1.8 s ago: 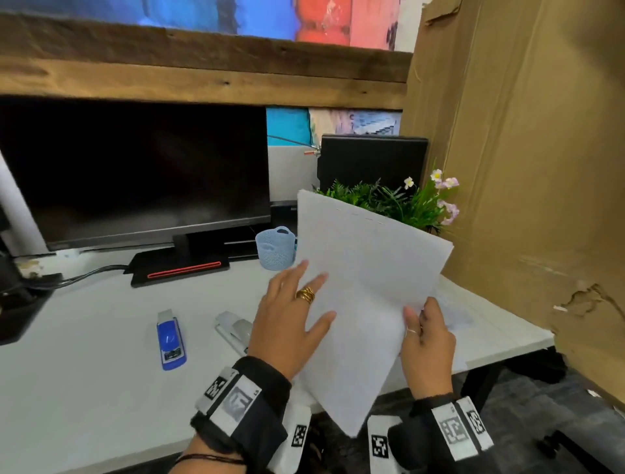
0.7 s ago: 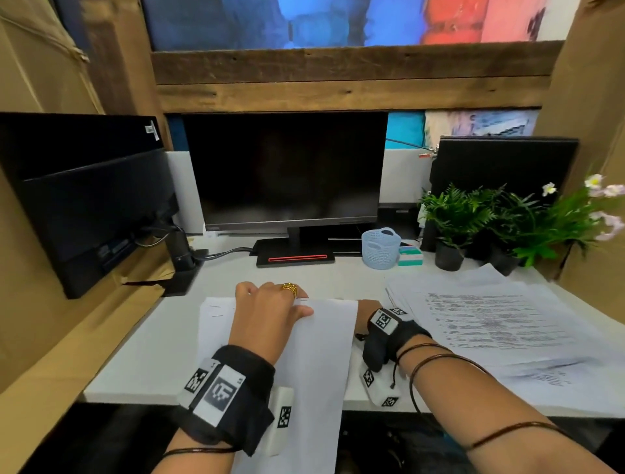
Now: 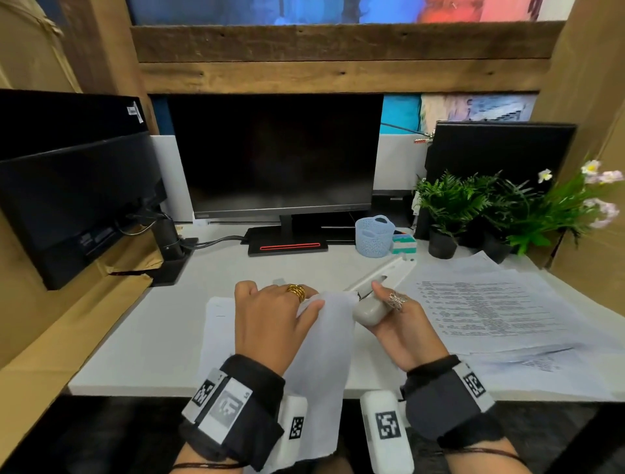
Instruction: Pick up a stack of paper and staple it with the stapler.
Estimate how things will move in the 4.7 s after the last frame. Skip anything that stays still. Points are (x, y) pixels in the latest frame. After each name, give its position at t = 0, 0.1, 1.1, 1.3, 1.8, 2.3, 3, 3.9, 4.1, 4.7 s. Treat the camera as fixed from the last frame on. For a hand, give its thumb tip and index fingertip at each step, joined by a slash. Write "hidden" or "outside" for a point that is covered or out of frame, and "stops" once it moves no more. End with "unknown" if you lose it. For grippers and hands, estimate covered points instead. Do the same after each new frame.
grey stapler: (379, 291) (385, 295) (395, 293) (395, 296) (385, 299) (385, 299) (357, 308) hidden hidden hidden
blank white paper stack: (288, 371) (295, 371) (284, 382) (290, 387) (316, 396) (307, 405) (284, 425) (335, 381) (368, 379) (466, 399)
left hand: (323, 304)/(314, 309) (327, 301)/(318, 309) (361, 326)/(341, 333) (362, 318)/(343, 312) (346, 318)/(322, 333) (351, 319)/(326, 337) (320, 332)/(303, 336) (341, 315)/(329, 307) (351, 312)/(354, 311) (406, 327)/(398, 324)
right hand: (370, 283)/(363, 270) (372, 283)/(372, 275) (372, 269)/(379, 267) (373, 270)/(378, 271) (377, 267)/(365, 268) (377, 267)/(364, 277) (343, 305)/(351, 303) (363, 318)/(362, 300) (399, 320)/(392, 319) (491, 334)/(514, 326)

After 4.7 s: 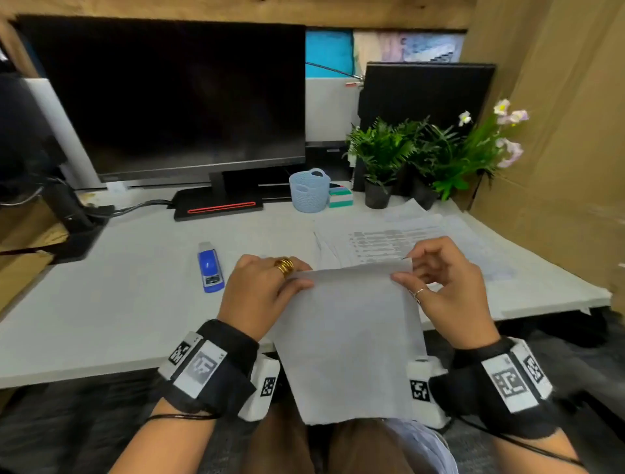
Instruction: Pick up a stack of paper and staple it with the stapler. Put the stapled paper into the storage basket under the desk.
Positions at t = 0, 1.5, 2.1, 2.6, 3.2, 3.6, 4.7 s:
blank white paper stack: (350, 337) (411, 439) (406, 450) (423, 448) (423, 448) hidden hidden
printed paper stack: (400, 246) (400, 246) (400, 246) (400, 246) (389, 271) (417, 272) (219, 355)
left hand: (315, 276)/(312, 274) (450, 355)/(450, 291) (450, 356)/(449, 293) (413, 304)/(417, 279) (403, 327)/(393, 325) (372, 259)/(364, 229) (226, 262)/(213, 259)
right hand: (395, 274)/(410, 263) (435, 446)/(432, 447) (405, 469)/(415, 443) (448, 335)/(445, 342) (440, 277)/(454, 309) (478, 279)/(476, 268) (266, 278)/(285, 272)

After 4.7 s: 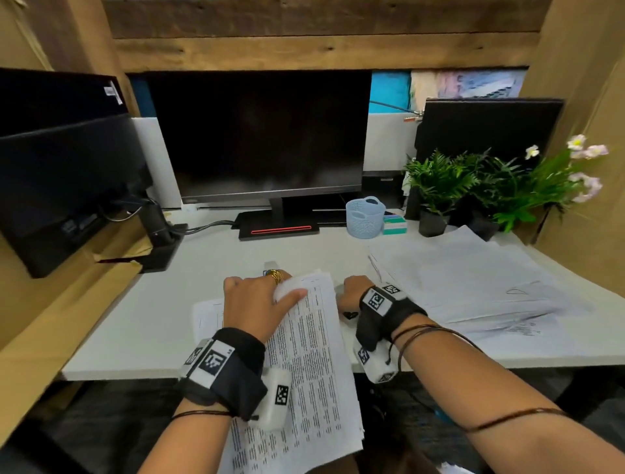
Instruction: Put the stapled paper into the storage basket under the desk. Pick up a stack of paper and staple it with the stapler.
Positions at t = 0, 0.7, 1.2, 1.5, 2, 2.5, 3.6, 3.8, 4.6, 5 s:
grey stapler: (344, 301) (363, 285) (390, 309) (405, 303) (398, 302) (400, 304) (386, 302) (377, 306) (389, 294) (389, 294)
printed paper stack: (288, 371) (289, 386) (307, 385) (312, 391) (317, 395) (319, 399) (334, 404) (331, 398) (345, 358) (377, 353)
left hand: (305, 282)/(290, 278) (321, 292)/(305, 302) (341, 296)/(330, 304) (343, 297)/(351, 291) (349, 299)/(353, 290) (363, 308)/(360, 296) (345, 306)/(340, 301) (331, 302)/(330, 297) (327, 291)/(335, 290) (356, 311)/(359, 307)
right hand: (330, 300)/(345, 296) (365, 277)/(359, 273) (388, 281)/(384, 287) (400, 274)/(395, 283) (395, 268)/(383, 280) (396, 271)/(392, 280) (370, 269)/(374, 282) (369, 292)/(380, 292) (365, 306)/(354, 300) (397, 312)/(389, 312)

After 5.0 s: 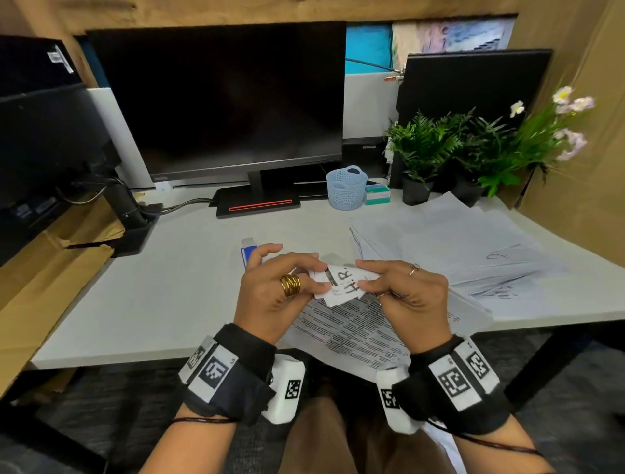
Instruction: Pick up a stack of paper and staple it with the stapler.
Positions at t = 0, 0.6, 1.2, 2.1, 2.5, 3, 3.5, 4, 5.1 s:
grey stapler: (333, 260) (333, 260) (333, 271) (320, 259) (324, 251) (329, 275) hidden hidden (334, 270)
printed paper stack: (352, 324) (352, 348) (291, 354) (286, 366) (299, 369) (287, 348) (298, 321) (352, 314) (480, 467)
left hand: (326, 284)/(327, 280) (326, 280)/(330, 284) (302, 286)/(292, 281) (318, 299)/(297, 256) (309, 297)/(291, 269) (291, 286)/(285, 281) (281, 263)/(282, 265) (333, 288)/(316, 253) (477, 343)/(483, 279)
right hand: (370, 283)/(361, 283) (353, 296)/(351, 294) (327, 258)/(340, 252) (329, 220)/(331, 236) (323, 206)/(333, 225) (308, 249)/(321, 243) (311, 261)/(310, 254) (373, 259)/(379, 240) (516, 437)/(504, 438)

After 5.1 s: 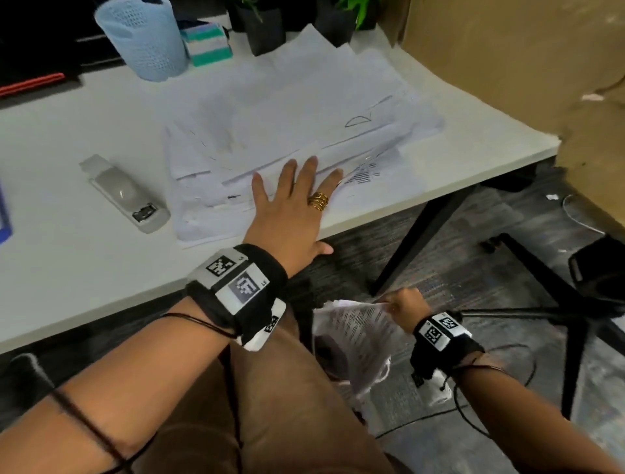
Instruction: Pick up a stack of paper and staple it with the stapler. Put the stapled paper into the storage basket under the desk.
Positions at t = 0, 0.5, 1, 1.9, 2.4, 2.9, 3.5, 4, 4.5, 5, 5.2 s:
printed paper stack: (356, 342) (338, 339) (337, 341) (328, 349) (328, 349) (328, 349) hidden hidden hidden hidden hidden
smudged white paper stack: (288, 109) (288, 109) (288, 109) (288, 109) (265, 123) (254, 125) (227, 74) (259, 169) (269, 178) (195, 24) (160, 262)
left hand: (334, 244)/(336, 162) (333, 242)/(337, 163) (338, 242)/(338, 164) (266, 211)/(241, 167) (241, 212)/(239, 186) (227, 192)/(230, 198) (165, 131)/(111, 63) (159, 168)/(120, 142) (153, 201)/(153, 184) outside outside
right hand: (388, 307)/(379, 309) (345, 341)/(353, 333) (328, 343)/(348, 318) (313, 186)/(317, 172) (284, 165)/(295, 178) (283, 202)/(292, 185) (285, 95)/(299, 104) (226, 240)/(238, 247) (377, 169)/(400, 153) (389, 88)/(409, 55) (264, 183)/(254, 165)

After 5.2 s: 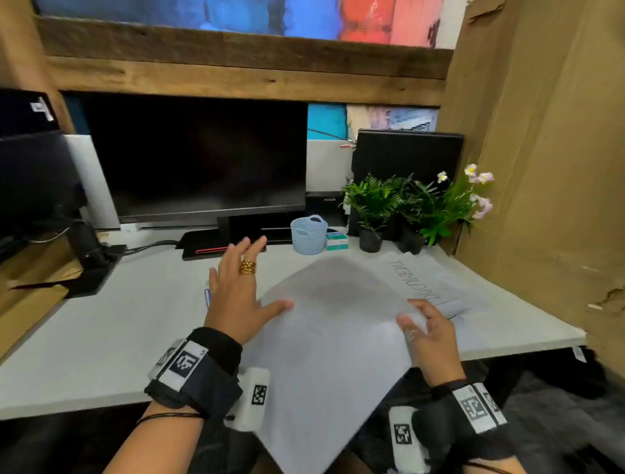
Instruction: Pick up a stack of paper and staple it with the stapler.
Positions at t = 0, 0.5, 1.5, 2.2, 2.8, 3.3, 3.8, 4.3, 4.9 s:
grey stapler: (295, 304) (295, 304) (293, 268) (295, 296) (301, 297) (293, 292) (284, 309) hidden hidden
smudged white paper stack: (327, 352) (225, 394) (212, 406) (222, 405) (225, 408) (212, 415) (190, 419) (252, 349) (262, 342)
left hand: (290, 297)/(265, 241) (212, 328)/(206, 329) (257, 318)/(247, 312) (278, 318)/(261, 317) (280, 321)/(267, 316) (274, 335)/(258, 324) (258, 358)/(244, 332) (273, 305)/(270, 290) (282, 304)/(286, 309)
right hand: (397, 316)/(399, 306) (294, 275)/(303, 285) (286, 268)/(293, 241) (278, 271)/(280, 288) (294, 262)/(288, 286) (270, 274)/(284, 282) (269, 293)/(292, 294) (304, 301)/(295, 280) (346, 320)/(319, 319)

